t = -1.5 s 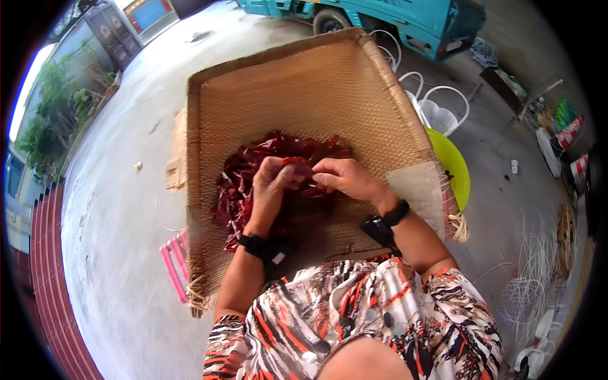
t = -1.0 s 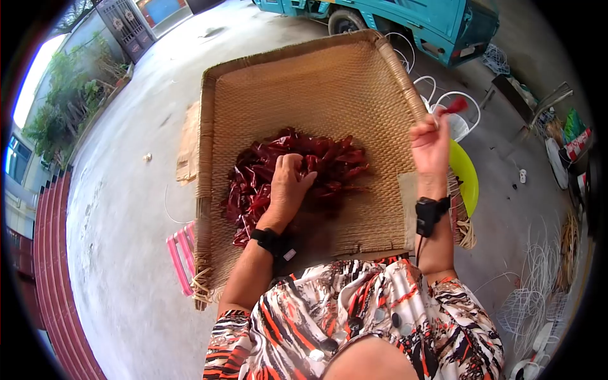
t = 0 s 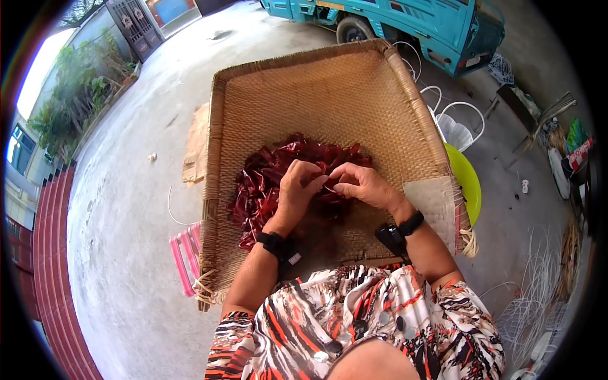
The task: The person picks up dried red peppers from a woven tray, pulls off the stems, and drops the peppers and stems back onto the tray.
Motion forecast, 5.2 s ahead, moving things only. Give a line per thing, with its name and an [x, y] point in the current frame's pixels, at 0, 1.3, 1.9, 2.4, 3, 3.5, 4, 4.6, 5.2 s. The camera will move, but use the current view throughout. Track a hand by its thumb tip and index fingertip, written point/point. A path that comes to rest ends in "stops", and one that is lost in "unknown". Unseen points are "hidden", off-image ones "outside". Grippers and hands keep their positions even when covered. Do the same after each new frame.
dried red pepper: hidden hidden [330, 173] [338, 162] hidden hidden hidden hidden hidden
left hand: [322, 178]/[316, 170] [328, 183]/[327, 168] [320, 173]/[317, 160] [318, 168]/[321, 159] [323, 178]/[325, 166] [323, 179]/[322, 161] [312, 166]/[313, 169] [316, 169]/[319, 171] [321, 174]/[323, 174]
right hand: [337, 188]/[334, 180] [414, 129]/[403, 127] [341, 176]/[337, 163] [350, 170]/[351, 163] [418, 128]/[409, 122] [324, 160]/[331, 141] [315, 171]/[314, 158] [381, 124]/[373, 130] [365, 144]/[358, 134]

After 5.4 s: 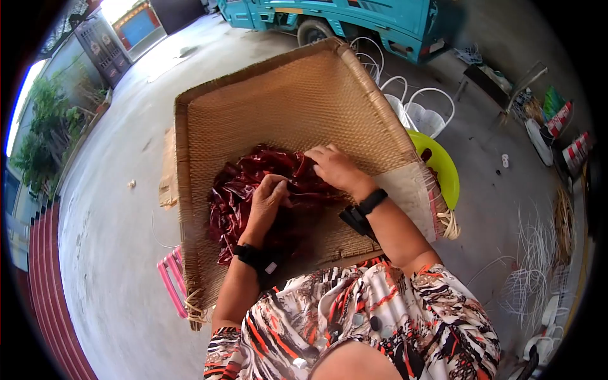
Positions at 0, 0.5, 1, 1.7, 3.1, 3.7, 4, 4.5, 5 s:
dried red pepper: hidden [317, 174] [296, 167] [291, 183] hidden hidden hidden hidden hidden
dried red pepper: hidden hidden hidden hidden [298, 164] [300, 183] [323, 136] hidden hidden
left hand: [285, 183]/[288, 181] [285, 183]/[288, 182] [297, 189]/[297, 184] [273, 176]/[285, 177] [291, 185]/[291, 175] [297, 195]/[295, 190] [301, 196]/[298, 182] [294, 193]/[290, 188] [277, 180]/[282, 181]
right hand: [315, 166]/[306, 155] [330, 178]/[329, 169] [304, 176]/[296, 163] [310, 187]/[307, 185] [307, 162]/[301, 145] [300, 177]/[293, 170] [333, 138]/[327, 132] [424, 116]/[407, 104] [296, 189]/[293, 189]

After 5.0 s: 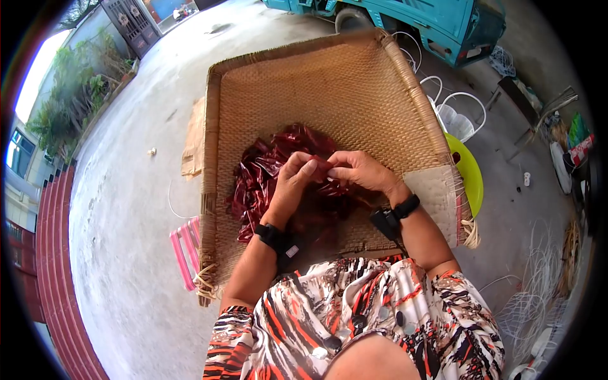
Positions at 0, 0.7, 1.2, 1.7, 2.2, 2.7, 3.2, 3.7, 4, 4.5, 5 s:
dried red pepper: hidden hidden hidden [323, 165] [322, 166] [436, 101] hidden hidden hidden hidden hidden
dried red pepper: hidden hidden hidden hidden hidden hidden hidden [324, 163] [320, 155] [333, 164] [465, 109]
left hand: [313, 161]/[316, 163] [326, 180]/[334, 163] [335, 187]/[336, 171] [327, 173]/[316, 167] [308, 158]/[313, 163] [316, 165]/[318, 161] [319, 167]/[320, 163] [319, 164]/[319, 156] [316, 164]/[317, 157] [325, 171]/[328, 162] [336, 187]/[335, 173]
right hand: [330, 173]/[326, 173] [466, 122]/[454, 114] [372, 127]/[364, 127] [343, 158]/[339, 150] [333, 180]/[327, 176] [423, 109]/[412, 103] [328, 165]/[321, 150] [330, 161]/[325, 153] [334, 155]/[331, 140] [340, 150]/[338, 150] [450, 115]/[447, 108]

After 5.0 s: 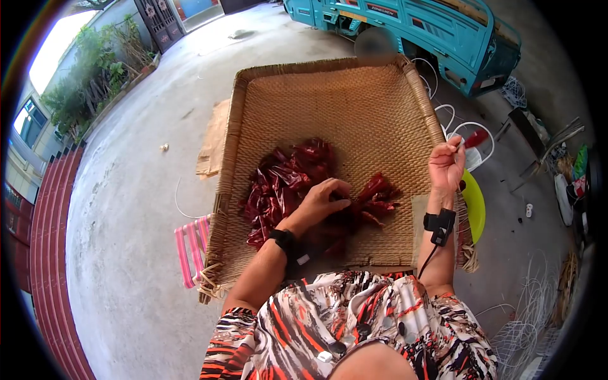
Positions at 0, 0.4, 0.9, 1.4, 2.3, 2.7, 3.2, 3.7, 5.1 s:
dried red pepper: [373, 185] [366, 192] [355, 178] [378, 150] hidden hidden hidden hidden hidden
dried red pepper: hidden hidden hidden hidden hidden hidden hidden [370, 205] [380, 146]
left hand: [349, 203]/[349, 189] [349, 205]/[351, 199] [347, 194]/[347, 189] [345, 194]/[348, 184] [343, 198]/[346, 188] [344, 197]/[345, 188] [344, 197]/[346, 189] [344, 198]/[345, 189] [336, 179]/[339, 181]
right hand: [461, 144]/[459, 137] [371, 193]/[363, 180] [358, 168]/[360, 167] [392, 146]/[385, 147] [469, 231]/[464, 91] [482, 206]/[485, 121] [445, 168]/[449, 122] [377, 210]/[374, 200] [389, 144]/[388, 146]

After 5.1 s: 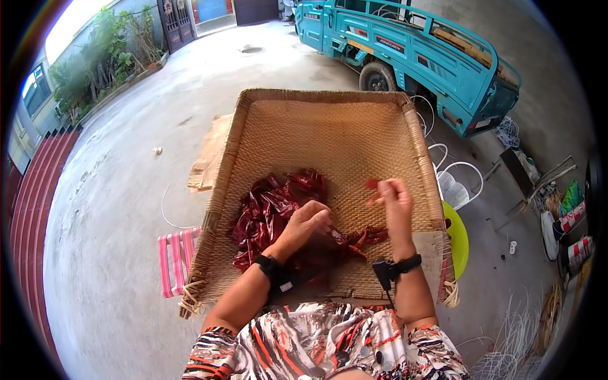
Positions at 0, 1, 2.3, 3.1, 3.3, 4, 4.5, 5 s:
dried red pepper: hidden hidden hidden [339, 214] [333, 213] [405, 174] hidden hidden
left hand: [328, 213]/[330, 214] [315, 204]/[318, 192] [317, 226]/[329, 204] [327, 219]/[325, 209] [329, 221]/[326, 213] [334, 226]/[334, 216] [327, 218]/[324, 214] [327, 216]/[321, 212]
right hand: [383, 183]/[381, 185] [358, 197]/[360, 189] [420, 182]/[415, 181] [338, 221]/[337, 210] [345, 209]/[342, 207] [416, 181]/[407, 179] [413, 187]/[404, 179] [340, 223]/[335, 221]

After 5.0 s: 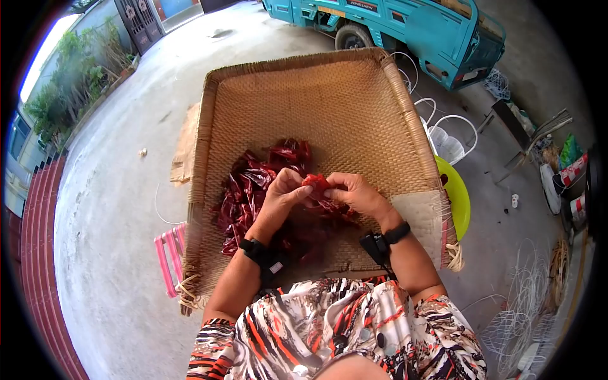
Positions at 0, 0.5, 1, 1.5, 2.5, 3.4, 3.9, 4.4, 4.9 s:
dried red pepper: [316, 184] [406, 131] hidden hidden hidden hidden hidden hidden hidden
dried red pepper: hidden hidden hidden hidden [314, 196] [317, 196] [386, 136] hidden hidden
left hand: [309, 187]/[302, 183] [325, 217]/[333, 199] [328, 216]/[333, 202] [326, 218]/[326, 206] [307, 186]/[310, 180] [305, 187]/[311, 185] [292, 178]/[296, 173] [282, 184]/[283, 169] [286, 185]/[285, 181]
right hand: [324, 193]/[319, 191] [404, 139]/[397, 139] [436, 141]/[427, 133] [340, 180]/[333, 177] [339, 174]/[335, 169] [328, 189]/[324, 184] [391, 142]/[385, 135] [408, 136]/[398, 128] [286, 159]/[288, 144]

